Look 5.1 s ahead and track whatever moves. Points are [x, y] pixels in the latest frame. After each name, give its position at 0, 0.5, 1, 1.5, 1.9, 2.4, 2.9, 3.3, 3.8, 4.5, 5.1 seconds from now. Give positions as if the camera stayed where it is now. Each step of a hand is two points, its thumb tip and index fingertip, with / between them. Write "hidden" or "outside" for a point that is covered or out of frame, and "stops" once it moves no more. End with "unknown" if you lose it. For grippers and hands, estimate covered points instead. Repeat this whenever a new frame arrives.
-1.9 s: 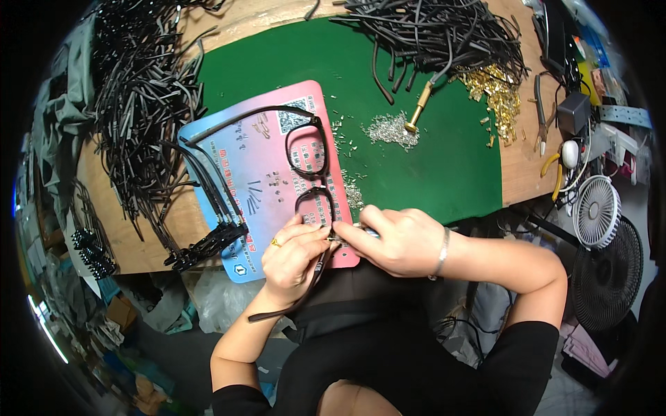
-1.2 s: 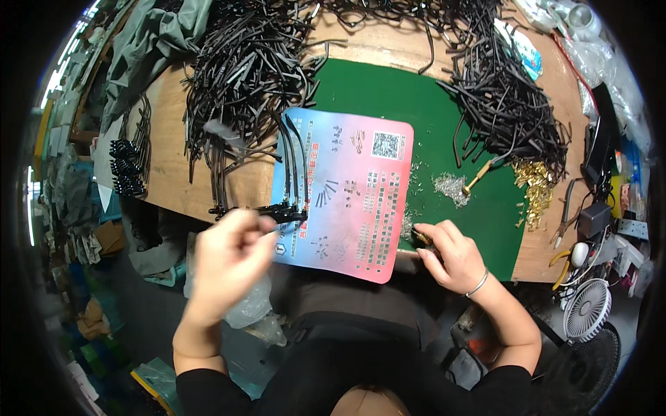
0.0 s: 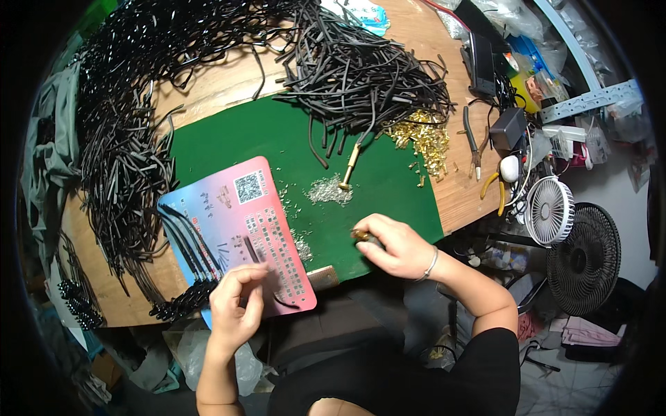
small screwdriver with brass tip: [363, 236] [406, 157] [384, 254] [348, 260] [330, 253] [343, 253] [354, 227] [356, 225] [358, 223] [335, 248] [313, 272]
black temple arm: [265, 281] [262, 267] [320, 285] [319, 289] [318, 291] [300, 292] [299, 277] [286, 285] [291, 286] [287, 270] [292, 274]
left hand: [254, 284]/[258, 275] [264, 275]/[260, 257] [316, 293]/[320, 275] [318, 294]/[324, 278] [317, 295]/[326, 284] [300, 291]/[305, 273] [296, 273]/[297, 257] [283, 281]/[282, 265] [288, 276]/[287, 260] [289, 273]/[288, 258] [291, 270]/[287, 254]
right hand: [361, 246]/[359, 233] [411, 159]/[415, 159] [362, 266]/[358, 255] [322, 272]/[321, 265] [312, 277]/[308, 266] [334, 268]/[336, 241] [350, 240]/[331, 217] [351, 240]/[332, 215] [351, 239]/[334, 212] [332, 262]/[316, 243] [311, 276]/[297, 262]

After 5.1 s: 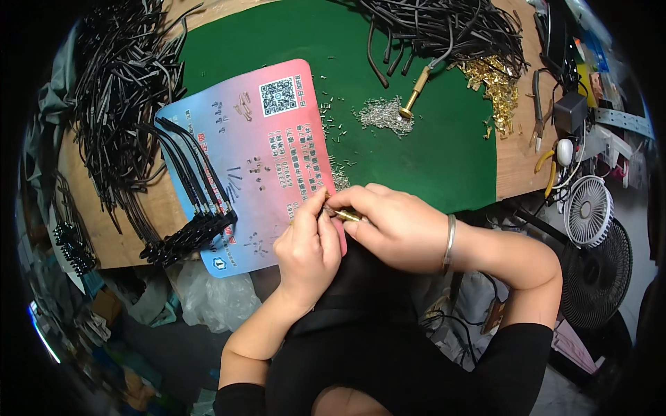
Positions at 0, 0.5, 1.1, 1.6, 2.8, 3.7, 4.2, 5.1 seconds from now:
small screwdriver with brass tip: [352, 216] [349, 217] hidden hidden [491, 119] [393, 193] [381, 193] [408, 160]
black temple arm: hidden hidden hidden hidden [268, 246] [355, 238] [350, 235] [311, 199]
left hand: [321, 209]/[320, 189] [319, 210]/[317, 189] [316, 197]/[317, 184] [397, 41]/[390, 30] [256, 201]/[272, 197] [348, 246]/[360, 225] [347, 241]/[358, 218] [311, 200]/[317, 178]
right hand: [349, 222]/[332, 201] [338, 217]/[329, 209] [379, 209]/[350, 173] [393, 199]/[376, 161] [473, 119]/[482, 124] [366, 225]/[368, 210] [356, 224]/[358, 209] [392, 173]/[384, 144]

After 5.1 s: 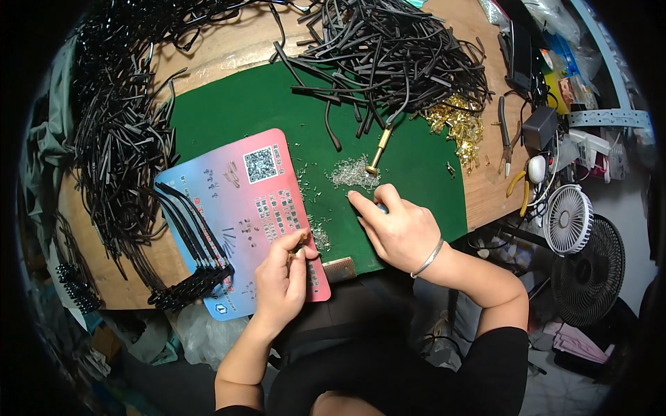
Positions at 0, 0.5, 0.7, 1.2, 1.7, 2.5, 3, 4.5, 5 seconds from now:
small screwdriver with brass tip: [381, 208] [358, 228] [349, 237] [323, 259] [339, 275] [327, 252] [360, 228] [357, 278] [357, 257]
black temple arm: hidden [295, 259] [276, 264] [292, 269] [293, 266] [294, 263] [260, 226] [222, 243] [240, 255]
black temple arm: [298, 250] [292, 252] [289, 253] [297, 251] [297, 248] [301, 246] [266, 213] [295, 283] [312, 281]
left hand: [298, 251]/[301, 231] [294, 258]/[297, 239] [294, 252]/[298, 235] [297, 256]/[296, 237] [298, 254]/[294, 233] [296, 253]/[296, 230] [273, 232]/[280, 213] [275, 236]/[271, 230] [284, 234]/[283, 227]
right hand: [368, 221]/[358, 197] [371, 217]/[357, 193] [373, 217]/[356, 193] [328, 267]/[309, 252] [322, 256]/[309, 254] [326, 261]/[312, 244] [356, 242]/[351, 219] [344, 295]/[339, 285] [342, 256]/[327, 223]

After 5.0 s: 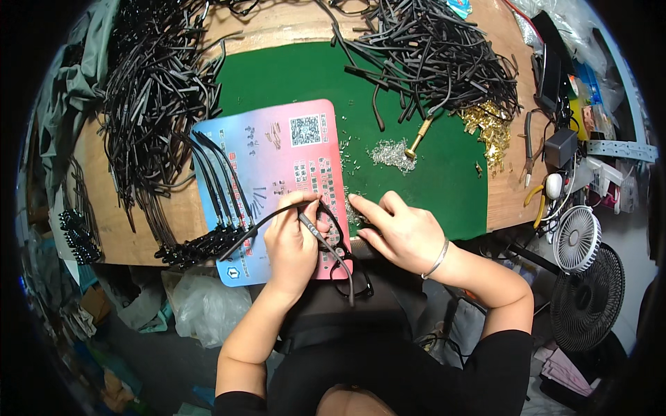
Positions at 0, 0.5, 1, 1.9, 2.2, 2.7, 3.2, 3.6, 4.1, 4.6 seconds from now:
small screwdriver with brass tip: [383, 237] [386, 215] [390, 192] [366, 222] [363, 221] [363, 218] [384, 204] [400, 193] [397, 191] [402, 202]
black eyeglass front frame: [341, 255] [325, 267] [323, 264] [319, 275] [324, 276] [327, 275] [319, 220] [321, 221] [314, 201] [308, 202]
black temple arm: [265, 218] [276, 239] [293, 259] [268, 206] [272, 209] [281, 205] [272, 170] [273, 168] [241, 138] [239, 128]
black temple arm: [335, 255] [331, 263] [329, 272] [321, 272] [326, 274] [331, 271] [304, 230] [311, 264] [319, 300] [285, 311]
left hand: [315, 204]/[314, 197] [308, 215]/[314, 207] [306, 231]/[320, 213] [314, 219]/[321, 212] [314, 219]/[321, 211] [316, 218]/[322, 211] [291, 196]/[294, 164] [313, 268]/[312, 260] [328, 265]/[329, 258] [323, 261]/[321, 258]
right hand: [368, 234]/[359, 199] [383, 217]/[375, 185] [377, 200]/[366, 176] [356, 244]/[335, 222] [358, 238]/[342, 218] [356, 237]/[344, 218] [380, 208]/[379, 172] [387, 204]/[375, 179] [386, 203]/[370, 176] [387, 218]/[375, 192]

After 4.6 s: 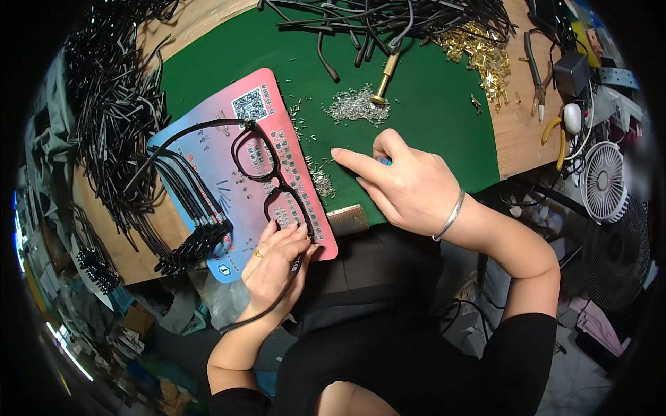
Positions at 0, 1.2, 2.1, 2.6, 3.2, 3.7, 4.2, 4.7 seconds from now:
small screwdriver with brass tip: [384, 161] [344, 217] [358, 196] [371, 184] [381, 170] [389, 167] [380, 175] [444, 162]
stack of assembled black eyeglasses: [196, 245] [196, 245] [196, 245] [175, 260] [162, 267] [105, 264] [94, 267] [94, 267]
black eyeglass front frame: [279, 183] [287, 180] [231, 262] hidden hidden hidden hidden hidden
black temple arm: [185, 131] [197, 135] [219, 180] hidden hidden hidden hidden hidden
black temple arm: [275, 304] [295, 295] hidden hidden hidden hidden hidden hidden
black temple arm: hidden hidden hidden hidden hidden hidden [113, 190] [86, 230]
left hand: [309, 243]/[303, 242] [312, 236]/[306, 239] [235, 356]/[204, 336] [223, 259]/[208, 254] [179, 264]/[163, 251] [86, 244]/[84, 232] [120, 190]/[124, 199] [81, 240]/[82, 235]
right hand: [370, 182]/[347, 156] [360, 235]/[327, 222] [364, 213]/[342, 182] [370, 200]/[352, 170] [384, 184]/[372, 161] [386, 173]/[382, 157] [371, 187]/[366, 165] [431, 173]/[432, 163]

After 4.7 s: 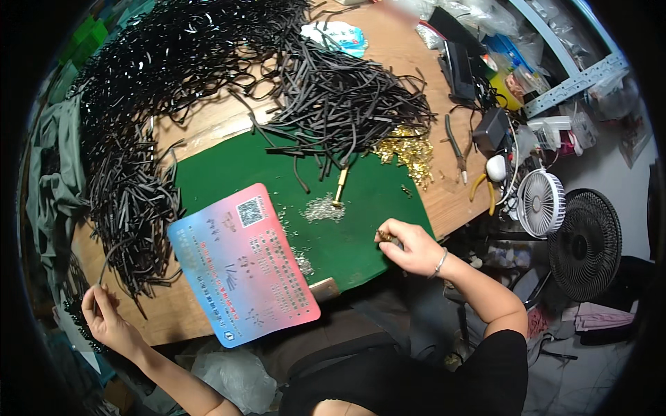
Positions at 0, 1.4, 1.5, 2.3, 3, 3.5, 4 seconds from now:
small screwdriver with brass tip: [388, 238] [419, 191] [427, 189] [349, 271] [335, 270] hidden hidden
black temple arm: [101, 281] [309, 295] [309, 295] [321, 303] [325, 303] [297, 291] [300, 282]
left hand: [95, 288]/[95, 284] [311, 298]/[314, 286] [311, 298]/[314, 286] [321, 307]/[329, 295] [325, 306]/[332, 298] [296, 293]/[298, 276] [299, 287]/[300, 270]
right hand: [379, 247]/[380, 241] [402, 199]/[406, 188] [406, 200]/[410, 191] [330, 287]/[332, 279] [322, 294]/[316, 288] [322, 265]/[314, 220] [351, 248]/[340, 228]

